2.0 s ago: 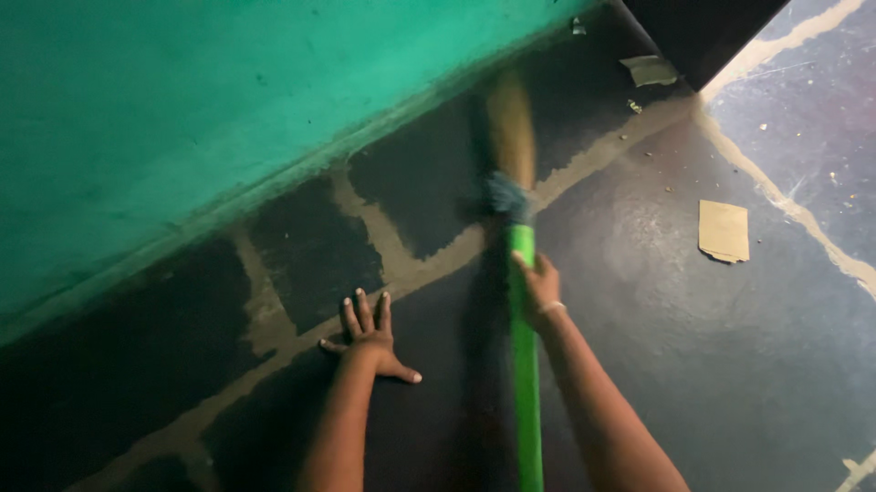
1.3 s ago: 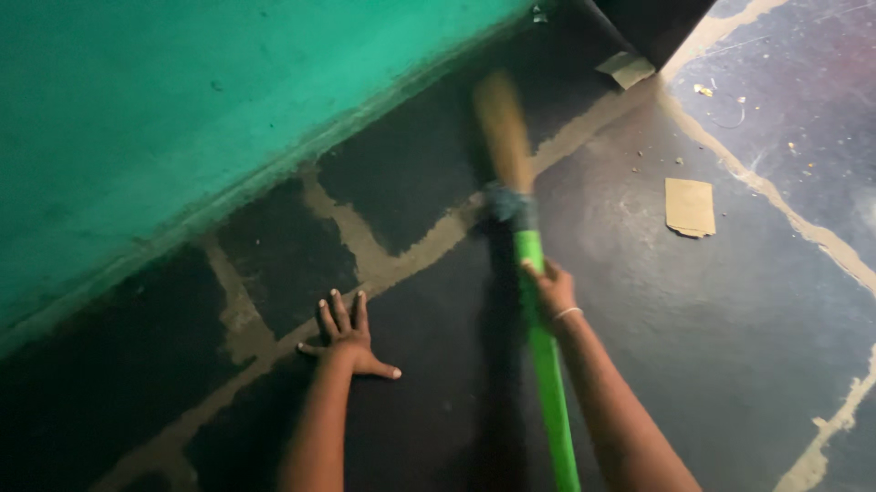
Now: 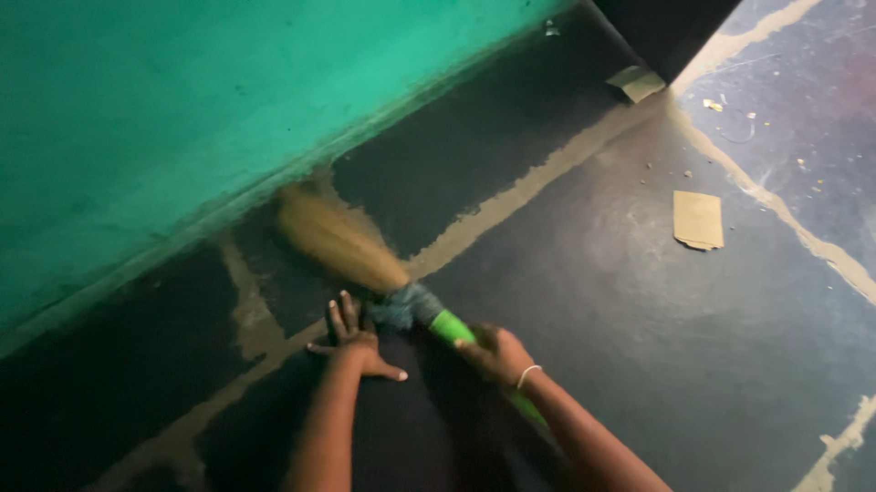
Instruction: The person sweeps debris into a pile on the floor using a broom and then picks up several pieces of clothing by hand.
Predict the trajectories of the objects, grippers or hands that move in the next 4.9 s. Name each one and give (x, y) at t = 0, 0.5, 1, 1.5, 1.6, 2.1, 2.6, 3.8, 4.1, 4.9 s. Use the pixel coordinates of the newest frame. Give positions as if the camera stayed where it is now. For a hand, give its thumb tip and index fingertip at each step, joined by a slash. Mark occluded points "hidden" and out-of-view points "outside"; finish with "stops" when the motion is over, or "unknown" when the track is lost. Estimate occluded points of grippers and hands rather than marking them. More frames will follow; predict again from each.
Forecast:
grass broom with green handle: (446, 327) (554, 272) (570, 241) (518, 289) (546, 286) (732, 267) (633, 328) (582, 434) (534, 435) (621, 330)
left hand: (402, 380)/(367, 297) (403, 380)/(366, 297) (400, 384)/(362, 298) (395, 379)/(363, 295) (392, 377)/(362, 297) (510, 285)/(511, 288) (367, 308)/(344, 314) (309, 350)/(299, 338) (304, 359)/(295, 351) (408, 338)/(397, 326)
right hand: (461, 345)/(472, 329) (543, 288)/(549, 293) (567, 245)/(568, 257) (516, 301)/(535, 289) (544, 300)/(558, 298) (727, 293)/(756, 282) (663, 364)/(662, 327) (605, 451)/(599, 415) (552, 455)/(537, 404) (628, 348)/(646, 335)

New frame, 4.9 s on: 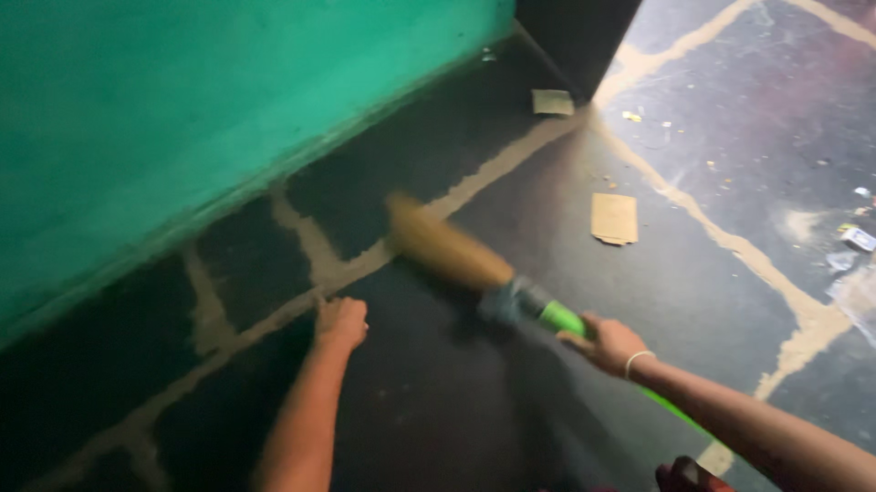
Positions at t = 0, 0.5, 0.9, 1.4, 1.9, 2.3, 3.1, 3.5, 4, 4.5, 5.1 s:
grass broom with green handle: (558, 318) (668, 295) (517, 280) (601, 255) (751, 292) (646, 300) (709, 332) (732, 306) (808, 293) (789, 370) outside
flat brown cardboard piece: (615, 219) (701, 168) outside stops
folded brown cardboard piece: (553, 102) (553, 102) (553, 102) (583, 97) (800, 96) stops
left hand: (363, 329)/(354, 319) (448, 368)/(433, 324) (431, 361)/(424, 328) (448, 363)/(434, 322) (477, 328)/(456, 279) (504, 337)/(497, 275) (510, 333)/(498, 267) (504, 327)/(500, 282) (511, 330)/(504, 283) (516, 327)/(508, 264) (516, 316)/(513, 271)
right hand: (563, 334)/(582, 323) (661, 307)/(676, 310) (524, 295)/(537, 288) (600, 264)/(607, 277) (747, 305)/(749, 321) (652, 316)/(664, 311) (713, 350)/(724, 337) (734, 324)/(746, 318) (801, 310)/(819, 307) (798, 390)/(813, 376) outside

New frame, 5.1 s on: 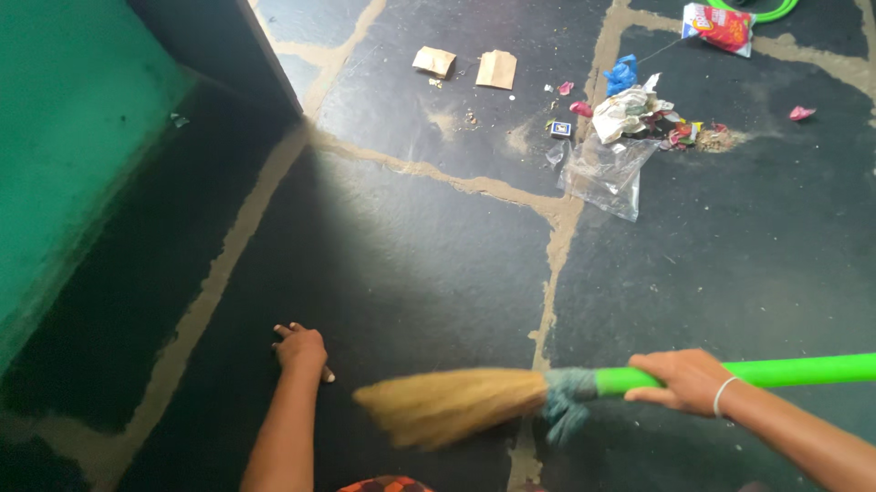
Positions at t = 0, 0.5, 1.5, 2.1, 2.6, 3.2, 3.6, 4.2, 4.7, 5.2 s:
grass broom with green handle: (616, 381) (581, 291) (508, 342) (512, 301) (497, 270) (451, 272) (415, 316) (337, 314) (277, 330) (320, 284)
small silvery wrapper scrap: (179, 120) (179, 120) (179, 120) (179, 120) (179, 120) (179, 120) (179, 120) (179, 120) (179, 120) (149, 169)
left hand: (327, 376)/(306, 333) (331, 380)/(301, 323) (306, 309)/(289, 260) (348, 185)/(339, 120) (284, 204)/(268, 164) (335, 100)/(269, 65) (360, 118)/(323, 75) (346, 169)/(326, 125) (284, 234)/(270, 185) (254, 254)/(251, 210)
right hand: (629, 393)/(635, 371) (589, 310)/(601, 296) (521, 352)/(520, 329) (525, 311)/(537, 294) (508, 288)/(521, 268) (451, 288)/(473, 278) (418, 327)/(430, 308) (350, 331)/(366, 310) (279, 342)/(299, 322) (322, 296)/(349, 303)

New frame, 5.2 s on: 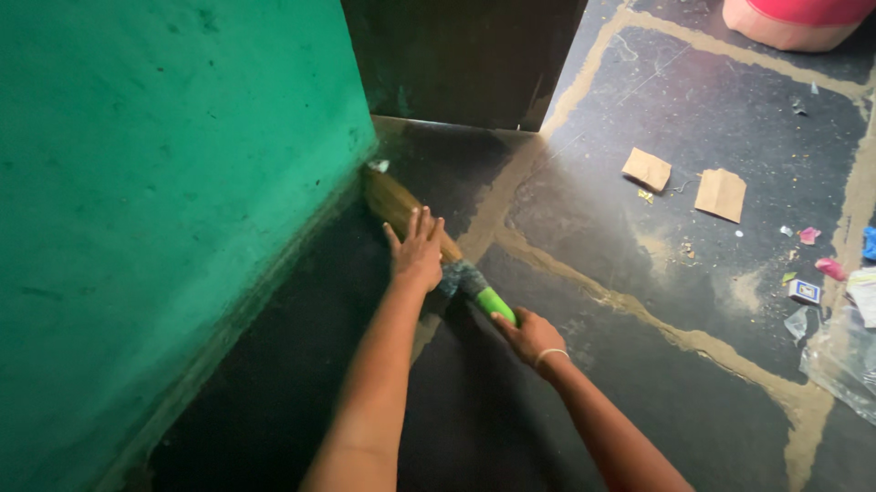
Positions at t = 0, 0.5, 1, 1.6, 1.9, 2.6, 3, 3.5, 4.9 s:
grass broom with green handle: (491, 303) (447, 284) (496, 244) (569, 231) (690, 286) (529, 151) (714, 236) (537, 262) (666, 286)
small silvery wrapper scrap: (378, 165) (503, 126) (503, 126) (503, 126) (610, 120) (732, 93) stops
left hand: (433, 260)/(439, 218) (429, 326)/(419, 264) (441, 322)/(415, 242) (445, 318)/(422, 239) (449, 318)/(426, 237) (460, 308)/(432, 235) (459, 311)/(434, 236) (455, 310)/(427, 238) (361, 292)/(357, 243)
right hand: (496, 317)/(514, 329) (454, 300)/(470, 296) (500, 268)/(510, 268) (570, 238)/(584, 251) (692, 305)/(701, 309) (537, 166)/(542, 150) (721, 263)/(738, 246) (551, 285)/(555, 257) (663, 299)/(677, 299)

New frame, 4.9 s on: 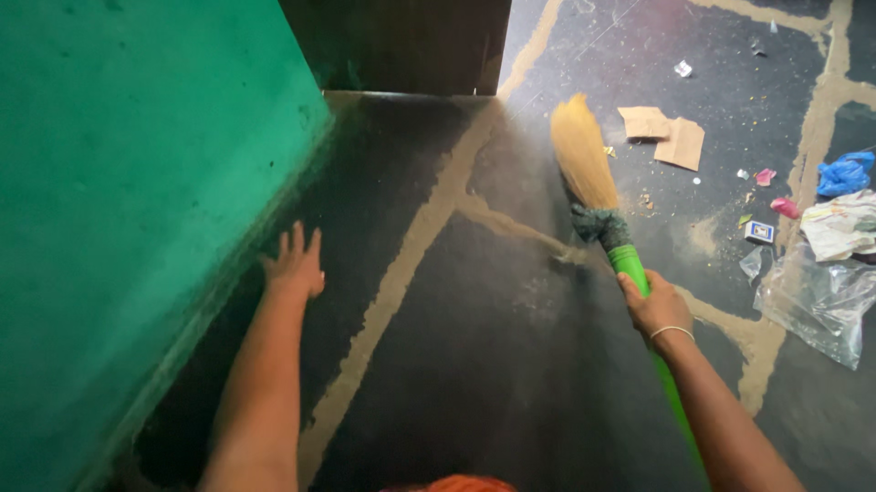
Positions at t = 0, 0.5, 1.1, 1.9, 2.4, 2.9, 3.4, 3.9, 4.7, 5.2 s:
grass broom with green handle: (626, 264) (486, 429) (631, 310) (660, 318) (675, 318) (650, 327) (636, 317) (647, 296) (650, 277) (564, 265)
dark wooden door: (401, 46) (401, 46) (401, 46) (401, 46) (401, 46) (401, 46) (427, 47) (428, 47) (430, 37) outside
left hand: (319, 279)/(313, 228) (344, 259)/(347, 207) (367, 244)/(378, 194) (447, 214)/(469, 172) (512, 209)/(523, 170) (525, 77)/(534, 32) (501, 59)/(499, 26) (495, 100)/(486, 95) (466, 143)/(468, 113) (486, 255)/(491, 203)
right hand: (622, 277)/(638, 277) (499, 438)/(505, 399) (629, 329)/(650, 327) (651, 334)/(679, 343) (666, 331)/(698, 328) (640, 339)/(669, 335) (627, 328)/(655, 327) (637, 305)/(666, 306) (654, 309)/(680, 296) (564, 286)/(574, 303)

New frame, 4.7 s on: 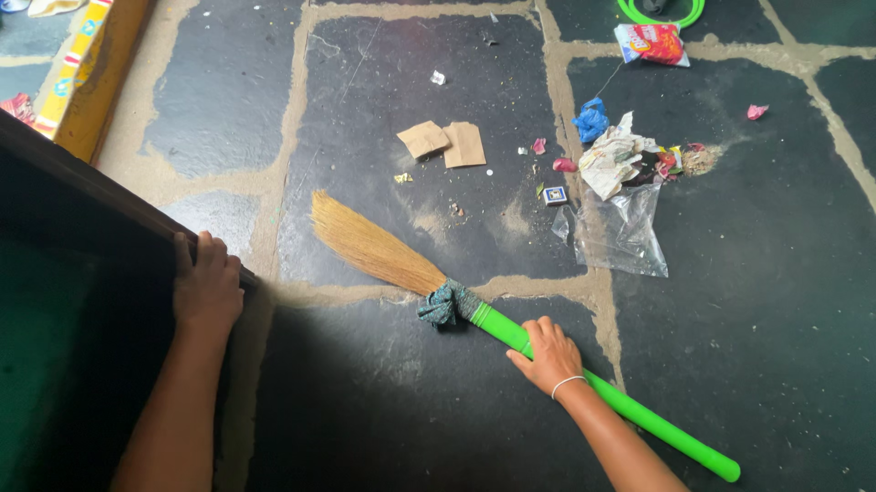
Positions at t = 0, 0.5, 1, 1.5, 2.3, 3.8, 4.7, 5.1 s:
grass broom with green handle: (494, 324) (413, 358) (566, 290) (391, 320) (352, 301) (504, 276) (474, 314) (518, 324)
flat brown cardboard piece: (464, 145) (464, 145) (558, 141) (591, 135) stops
folded brown cardboard piece: (423, 138) (423, 138) (545, 110) (573, 102) stops
dark wooden door: (89, 239) (50, 219) stops
crumpled blue plastic: (591, 119) (591, 119) (581, 139) (634, 124) stops
light pink scrap: (539, 146) (539, 146) (523, 138) (505, 128) hidden hidden hidden hidden
left hand: (242, 290)/(227, 255) (332, 389)/(312, 326) (387, 412)/(343, 327) (387, 416)/(341, 333) (388, 415)/(342, 337) (385, 409)/(337, 333) (394, 403)/(345, 330) (391, 395)/(340, 324)
right hand: (511, 354)/(526, 330) (421, 386)/(442, 389) (568, 311)/(570, 329) (395, 355)/(405, 356) (359, 334)/(369, 329) (497, 305)/(502, 314) (477, 344)/(489, 353) (530, 351)/(541, 347)

